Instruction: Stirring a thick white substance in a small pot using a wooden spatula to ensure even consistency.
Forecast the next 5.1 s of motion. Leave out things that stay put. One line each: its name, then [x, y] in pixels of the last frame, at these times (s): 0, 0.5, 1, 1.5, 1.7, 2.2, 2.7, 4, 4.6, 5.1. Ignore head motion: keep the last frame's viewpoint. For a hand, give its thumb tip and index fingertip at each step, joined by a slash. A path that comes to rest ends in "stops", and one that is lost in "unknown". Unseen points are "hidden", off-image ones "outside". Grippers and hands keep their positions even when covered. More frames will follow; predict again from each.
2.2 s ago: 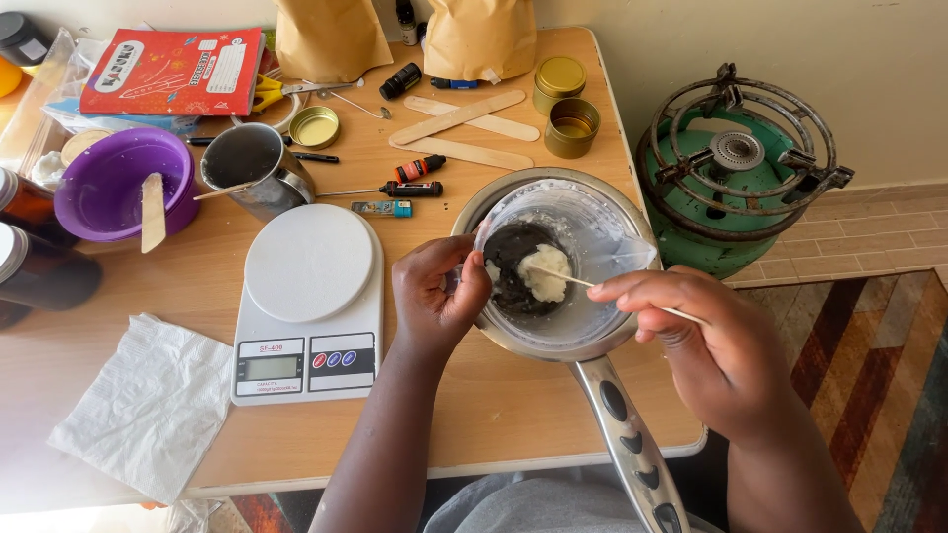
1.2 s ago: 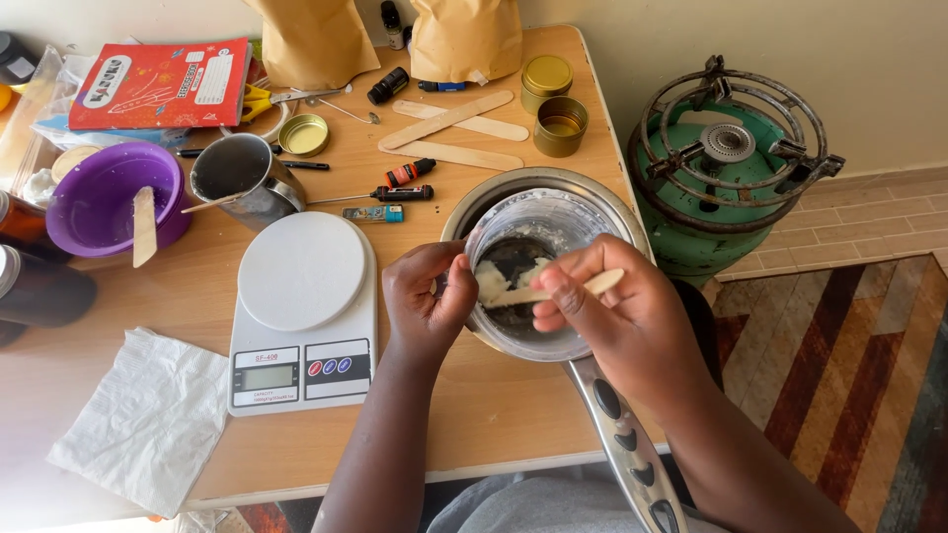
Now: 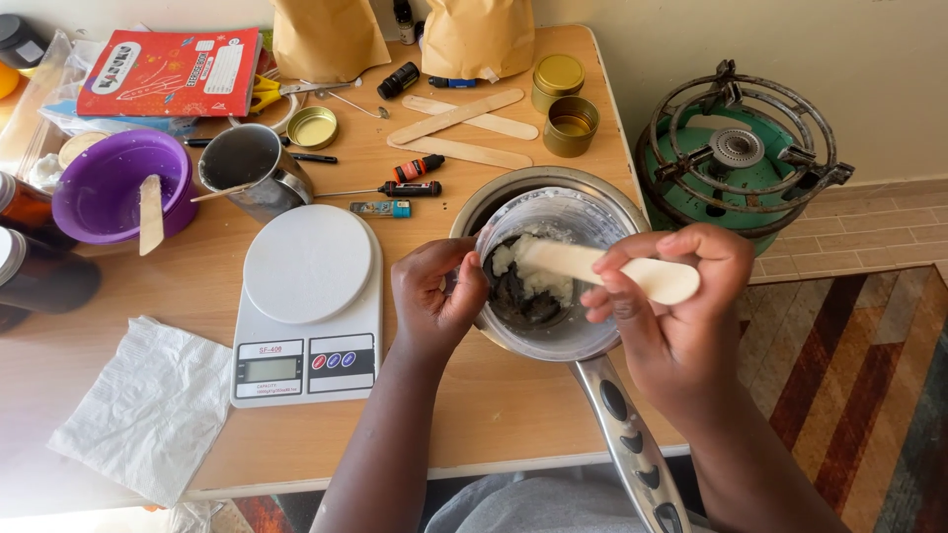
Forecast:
wooden stirring spatula: [607, 268] [578, 276] [612, 277] [577, 289] [584, 290] [614, 269] [591, 273] [575, 238] [551, 214] [585, 214]
right hand: [619, 281]/[667, 260] [577, 294]/[610, 281] [610, 293]/[655, 281] [590, 306]/[574, 304] [601, 297]/[563, 290] [632, 275]/[625, 254] [593, 275]/[586, 269] [594, 233]/[582, 228] [546, 213]/[573, 203] [577, 193]/[609, 194]

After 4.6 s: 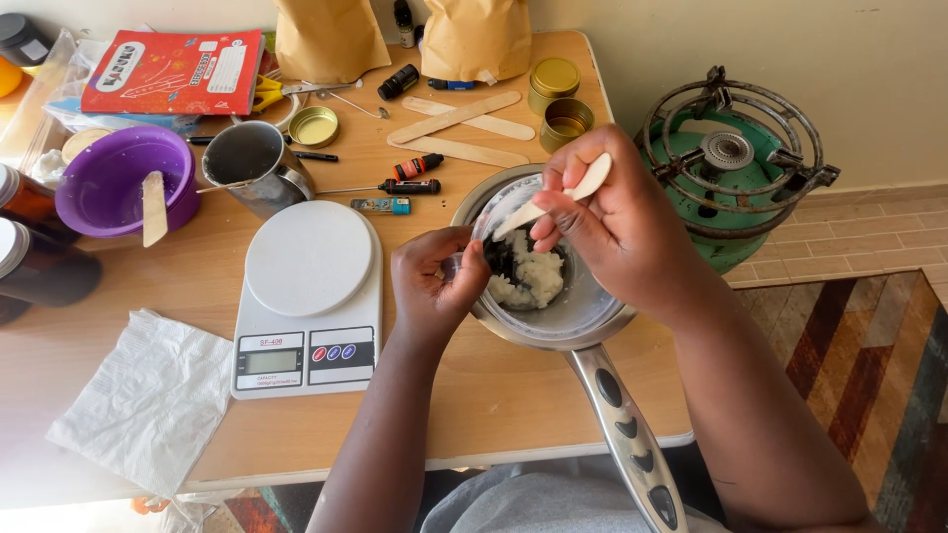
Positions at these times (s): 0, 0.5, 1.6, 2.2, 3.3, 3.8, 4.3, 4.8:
wooden stirring spatula: [551, 198] [583, 202] [550, 192] [608, 228] [590, 234] [598, 241] [592, 251] [594, 251]
left hand: [477, 248]/[485, 261] [480, 246]/[485, 263] [480, 244]/[483, 268] [482, 248]/[484, 242] [472, 233]/[456, 277] [470, 234]/[452, 279] [469, 236]/[457, 279] [466, 232]/[448, 279]
right hand: [546, 197]/[572, 188] [575, 181]/[606, 182] [545, 178]/[569, 173] [602, 215]/[633, 220] [621, 215]/[625, 215] [629, 228]/[626, 230] [613, 244]/[620, 246] [629, 245]/[631, 248]

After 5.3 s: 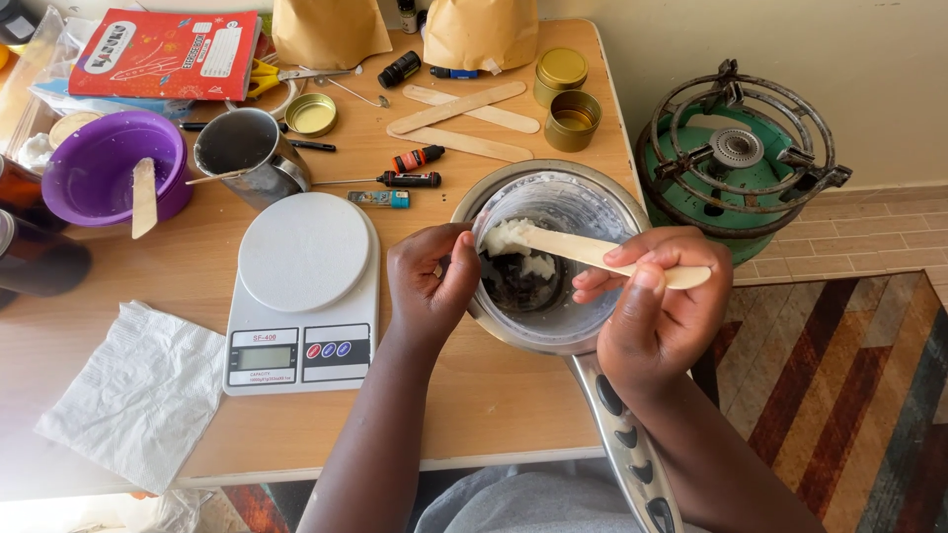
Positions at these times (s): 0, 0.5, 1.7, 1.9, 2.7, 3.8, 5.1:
wooden stirring spatula: [610, 256] [568, 254] [550, 281] [557, 272] [595, 269] [581, 279] [593, 295]
left hand: [468, 237]/[450, 278] [482, 237]/[487, 238] [471, 237]/[481, 239] stops
right hand: [657, 266]/[652, 261] [596, 262]/[599, 263] [564, 292]/[555, 306] [568, 281]/[557, 292] [623, 259]/[621, 271] [618, 273]/[611, 281] [612, 301]/[620, 305]

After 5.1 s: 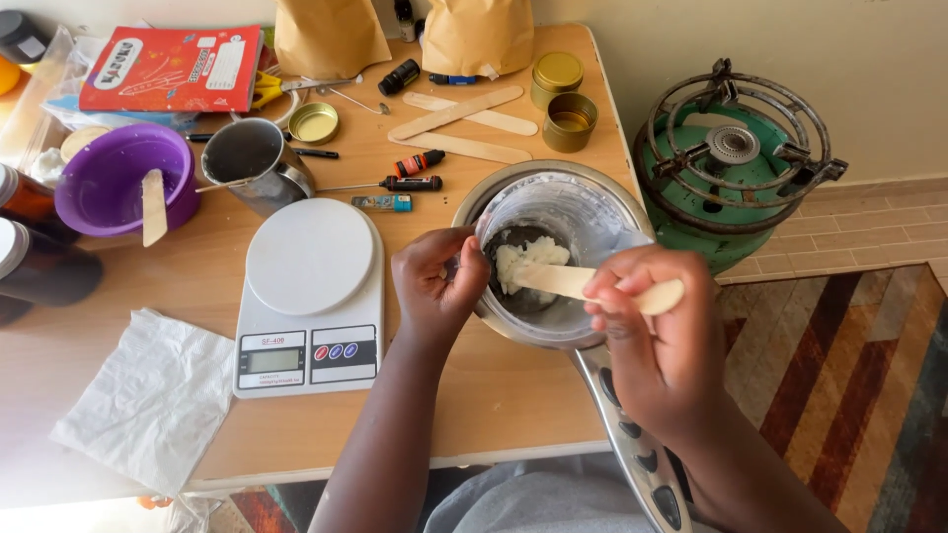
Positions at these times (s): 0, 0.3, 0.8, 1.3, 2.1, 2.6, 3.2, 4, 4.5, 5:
wooden stirring spatula: [595, 286] [562, 286] [588, 283] [575, 270] [585, 291] [612, 231] [596, 261] [548, 278] [579, 243] [570, 248]
right hand: [613, 290]/[622, 295] [569, 293]/[585, 297] [603, 283]/[617, 291] [586, 289]/[597, 290] [597, 280]/[607, 286] [639, 229]/[649, 231] [598, 249]/[620, 253] [542, 290]/[548, 287] [581, 195]/[578, 190] [591, 227]/[577, 218]

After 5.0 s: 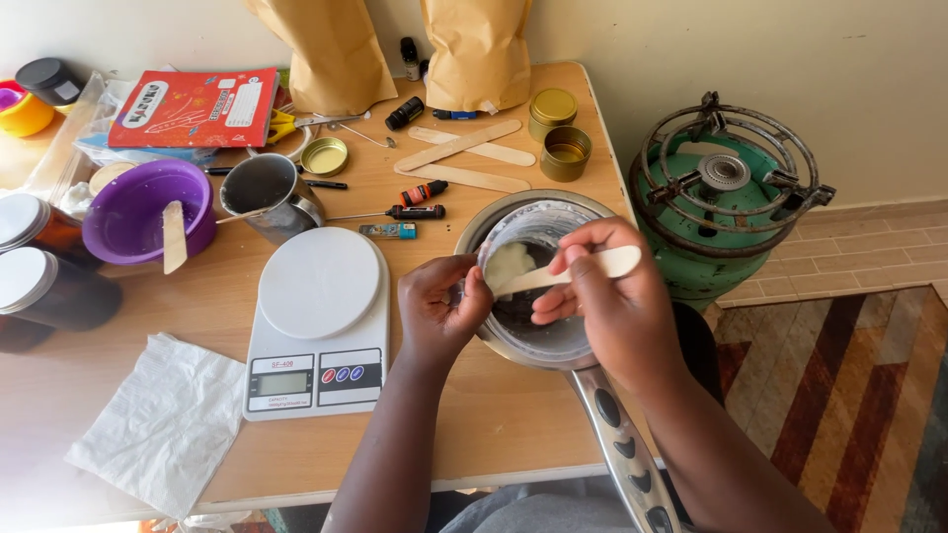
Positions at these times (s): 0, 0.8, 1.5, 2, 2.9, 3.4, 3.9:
wooden stirring spatula: [563, 272] [563, 289] [561, 287] [529, 317] [584, 277] [581, 275] [541, 320]
right hand: [582, 253]/[569, 245] [565, 295]/[564, 303] [568, 283]/[570, 309] [518, 349]/[526, 358] [608, 264]/[591, 290] [620, 259]/[606, 292] [539, 328]/[556, 351]

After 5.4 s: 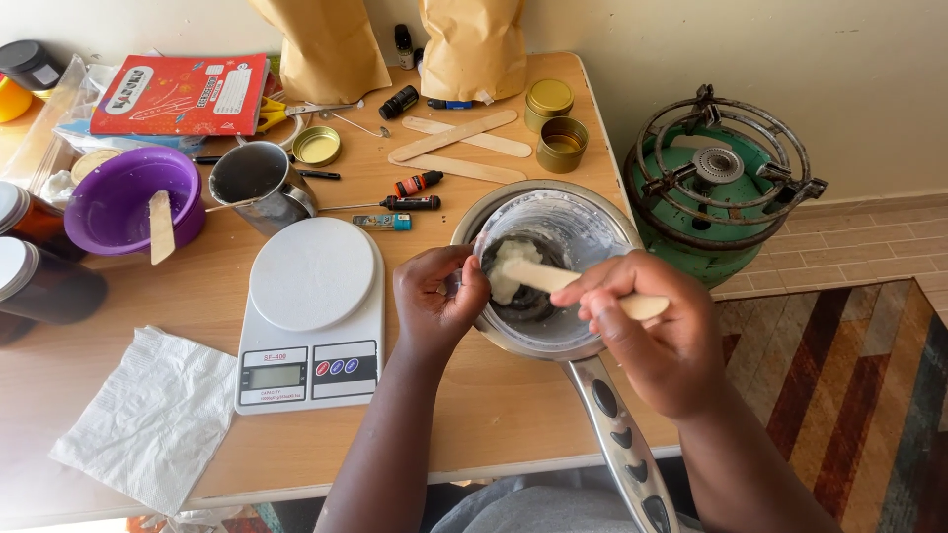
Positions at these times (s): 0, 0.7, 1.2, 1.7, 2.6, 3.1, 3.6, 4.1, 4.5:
wooden stirring spatula: [584, 289] [577, 265] [560, 291] [571, 284] [600, 301] [590, 301] [575, 291] [547, 315] [569, 305]
right hand: [594, 295]/[589, 314] [584, 256]/[576, 275] [560, 276]/[559, 301] [575, 266]/[564, 290] [616, 274]/[594, 308] [604, 277]/[583, 313] [567, 282]/[562, 303] [542, 317]/[545, 340] [572, 285]/[566, 318]

